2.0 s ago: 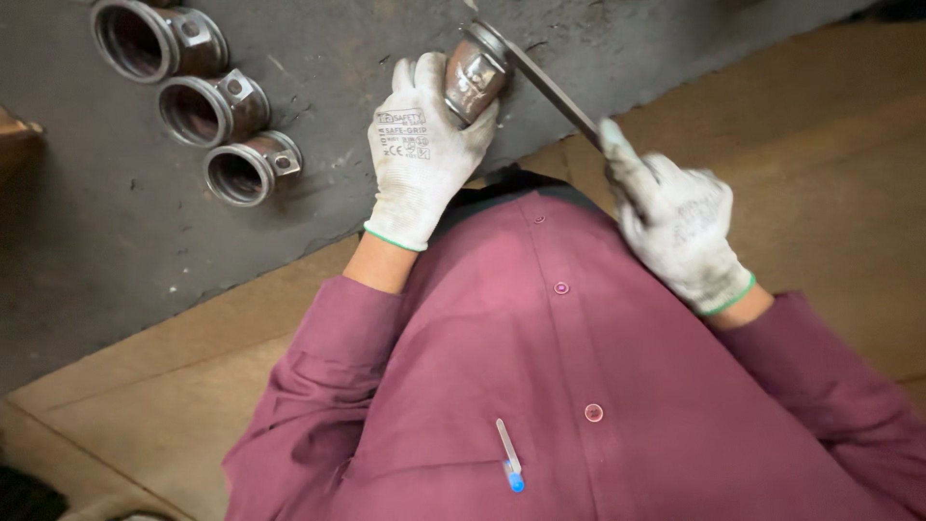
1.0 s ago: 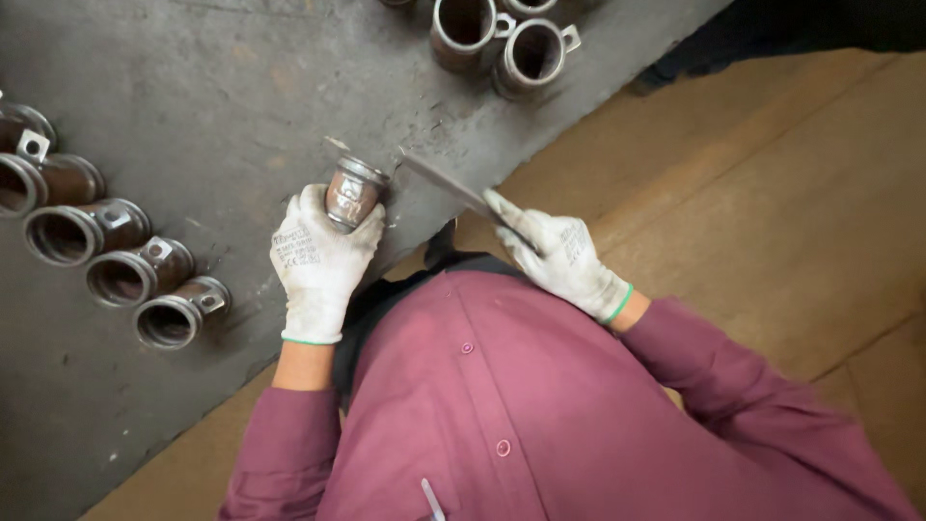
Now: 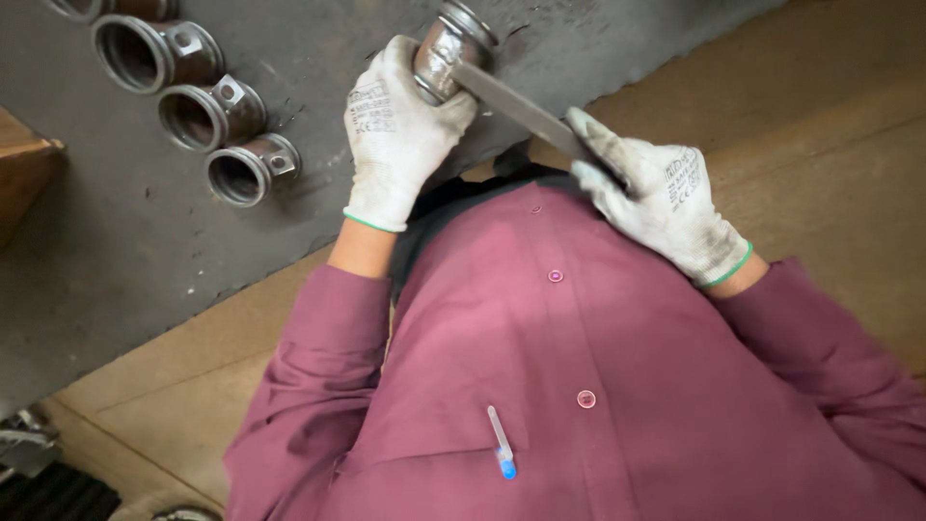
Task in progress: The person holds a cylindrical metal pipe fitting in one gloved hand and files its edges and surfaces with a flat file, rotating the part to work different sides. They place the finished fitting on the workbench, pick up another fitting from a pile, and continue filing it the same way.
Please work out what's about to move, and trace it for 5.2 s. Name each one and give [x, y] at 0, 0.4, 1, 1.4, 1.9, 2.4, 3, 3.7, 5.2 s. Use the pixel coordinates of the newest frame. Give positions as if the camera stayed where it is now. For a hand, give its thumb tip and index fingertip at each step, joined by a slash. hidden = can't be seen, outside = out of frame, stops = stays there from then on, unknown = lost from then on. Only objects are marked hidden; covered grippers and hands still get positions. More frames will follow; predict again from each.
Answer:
flat metal file: [532, 116] [505, 82] [525, 38] [518, 54] [489, 86] [500, 98] [522, 109] outside [414, 120]
metal pipe fitting with tab: [451, 52] [473, 59] [481, 41] [472, 43] [448, 45] [438, 42] [433, 85] [435, 66] [432, 111]
left hand: [471, 92]/[423, 64] [487, 89]/[434, 57] [497, 69]/[439, 21] [492, 63]/[440, 29] [475, 75]/[423, 45] [464, 77]/[415, 55] [377, 65]/[468, 92] [457, 90]/outside [459, 110]/[391, 39]
right hand: [591, 173]/[586, 119] [581, 177]/[545, 101] [566, 123]/[547, 56] [571, 137]/[550, 80] [595, 159]/[558, 108] [587, 137]/[553, 86] [595, 136]/[592, 84] outside [554, 177]/[487, 120]

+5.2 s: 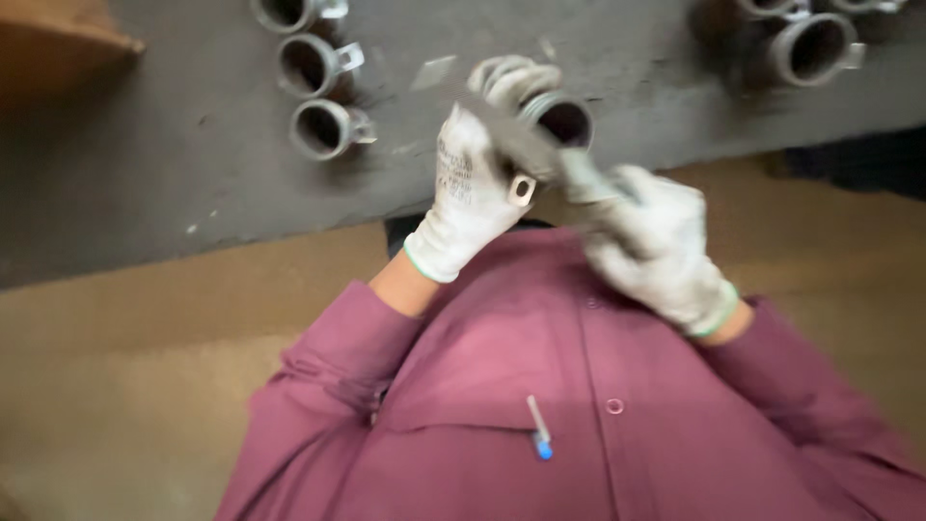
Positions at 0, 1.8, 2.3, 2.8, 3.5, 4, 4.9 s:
flat metal file: [514, 137] [665, 57] [664, 53] [671, 47] [602, 81] [601, 70] [591, 94]
metal pipe fitting with tab: [550, 130] hidden outside outside hidden hidden hidden
metal pipe fitting with tab: hidden hidden outside outside [564, 99] [565, 100] [557, 97]
left hand: [555, 141]/[537, 68] outside outside outside [533, 111]/[553, 65] [533, 111]/[545, 72] [529, 110]/[557, 54]
right hand: [606, 221]/[582, 153] [665, 114]/[701, 78] [664, 113]/[693, 77] [670, 115]/[700, 80] [621, 155]/[633, 106] [619, 155]/[628, 98] [605, 158]/[622, 107]

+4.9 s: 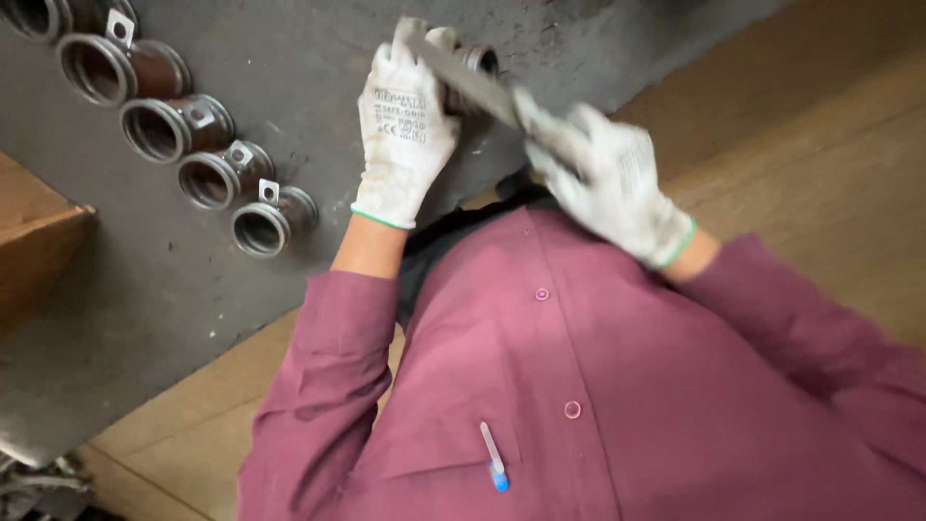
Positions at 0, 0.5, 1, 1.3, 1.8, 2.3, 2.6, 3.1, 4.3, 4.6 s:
flat metal file: [475, 84] [474, 73] [472, 43] [470, 75] [477, 95] [466, 85] [492, 25] [482, 66] [491, 167] [521, 161]
metal pipe fitting with tab: [466, 80] [465, 81] [450, 80] [457, 81] [462, 79] [463, 76] [459, 82] [436, 85] [437, 159] [418, 161]
left hand: [443, 106]/[441, 40] [442, 111]/[437, 37] [435, 108]/[433, 42] [434, 108]/[430, 47] [438, 107]/[439, 37] [440, 107]/[438, 36] [436, 106]/[440, 41] [432, 82]/[431, 35] [394, 148]/[446, 67] [339, 139]/[436, 73]
right hand: [522, 138]/[510, 85] [521, 130]/[513, 84] [513, 118]/[507, 65] [524, 142]/[511, 81] [543, 161]/[530, 104] [535, 168]/[518, 100] [538, 110]/[533, 43] [523, 114]/[509, 63] [590, 201]/[547, 160] [602, 199]/[545, 157]

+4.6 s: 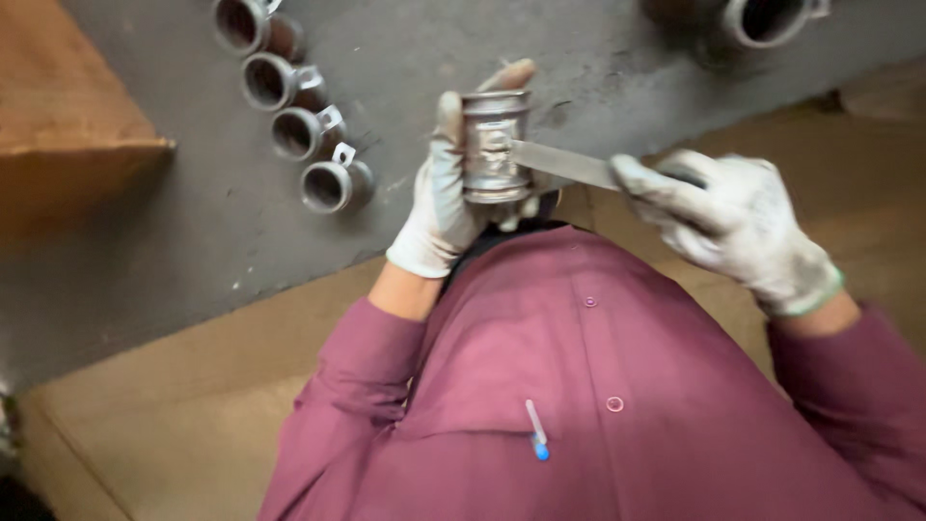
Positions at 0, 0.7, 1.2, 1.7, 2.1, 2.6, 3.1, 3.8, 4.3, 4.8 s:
flat metal file: [582, 169] [596, 208] [514, 210] [519, 219] [540, 224] [569, 216] [475, 214] [596, 226] [575, 219] [476, 217]
metal pipe fitting with tab: [495, 146] [526, 183] [550, 192] [543, 195] [549, 202] [520, 192] [542, 197] [489, 186] [510, 194] [533, 191]
left hand: [444, 103]/[528, 77] [504, 118]/[576, 108] [513, 131]/[562, 125] [509, 138]/[573, 130] [518, 132]/[570, 120] [491, 142]/[556, 131] [484, 150]/[549, 134] [440, 138]/[521, 128] [484, 147]/[541, 137] [520, 134]/[586, 136]
right hand: [646, 220]/[607, 166] [639, 222]/[593, 188] [621, 240]/[574, 199] [626, 254]/[574, 202] [633, 253]/[591, 209] [631, 254]/[591, 205] [612, 255]/[565, 207] [679, 254]/[636, 212] [622, 245]/[569, 202] [617, 257]/[566, 224]

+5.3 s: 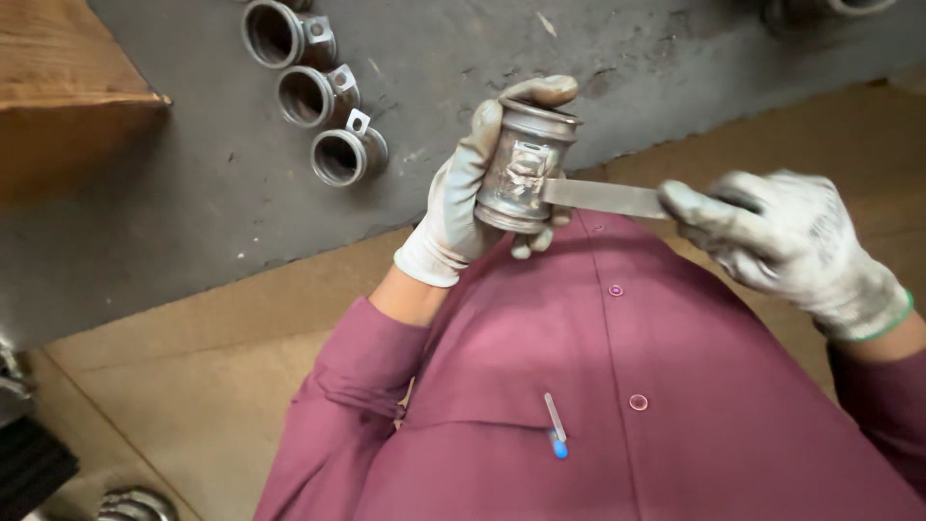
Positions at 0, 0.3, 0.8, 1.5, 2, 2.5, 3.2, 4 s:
flat metal file: [619, 200] [567, 207] [558, 205] [620, 206] [656, 124] [611, 152] [597, 193] [604, 185]
metal pipe fitting with tab: [525, 166] [540, 175] [565, 177] [521, 165] [518, 151] [531, 146] [520, 158] [515, 147]
left hand: [482, 107]/[558, 94] [497, 113]/[573, 100] [524, 126]/[579, 99] [476, 103]/[555, 90] [456, 113]/[522, 82] [468, 103]/[529, 72] [478, 96]/[567, 93] [472, 93]/[558, 72]
right hand: [695, 228]/[659, 184] [643, 233]/[602, 180] [664, 238]/[610, 190] [702, 239]/[666, 195] [715, 188]/[694, 139] [677, 192]/[648, 142] [717, 212]/[674, 163] [704, 232]/[671, 177]

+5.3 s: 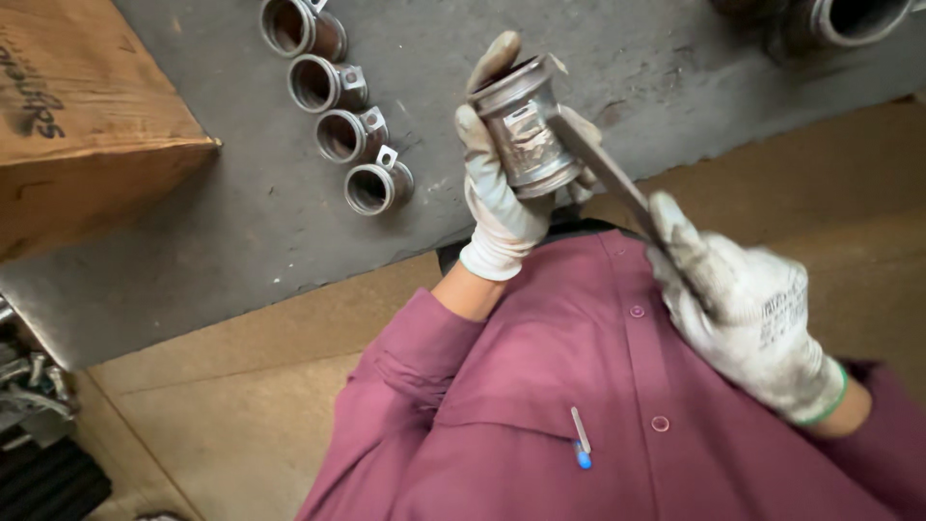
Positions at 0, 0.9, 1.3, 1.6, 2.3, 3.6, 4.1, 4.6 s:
flat metal file: [615, 181] [627, 170] [648, 99] [684, 22] [671, 24] [669, 20] stops
metal pipe fitting with tab: [527, 129] [525, 172] [529, 175] [520, 140] [493, 116] hidden outside outside
left hand: [453, 116]/[510, 52] [464, 118]/[556, 85] [476, 130]/[571, 100] [551, 189]/[528, 111] [516, 146]/[472, 67] unknown
right hand: [667, 267]/[657, 198] [720, 209]/[707, 160] [699, 163]/[711, 114] [710, 79]/[728, 47] [697, 78]/[718, 49] [688, 74]/[717, 44] [677, 73]/[708, 42] [674, 76]/[713, 37]

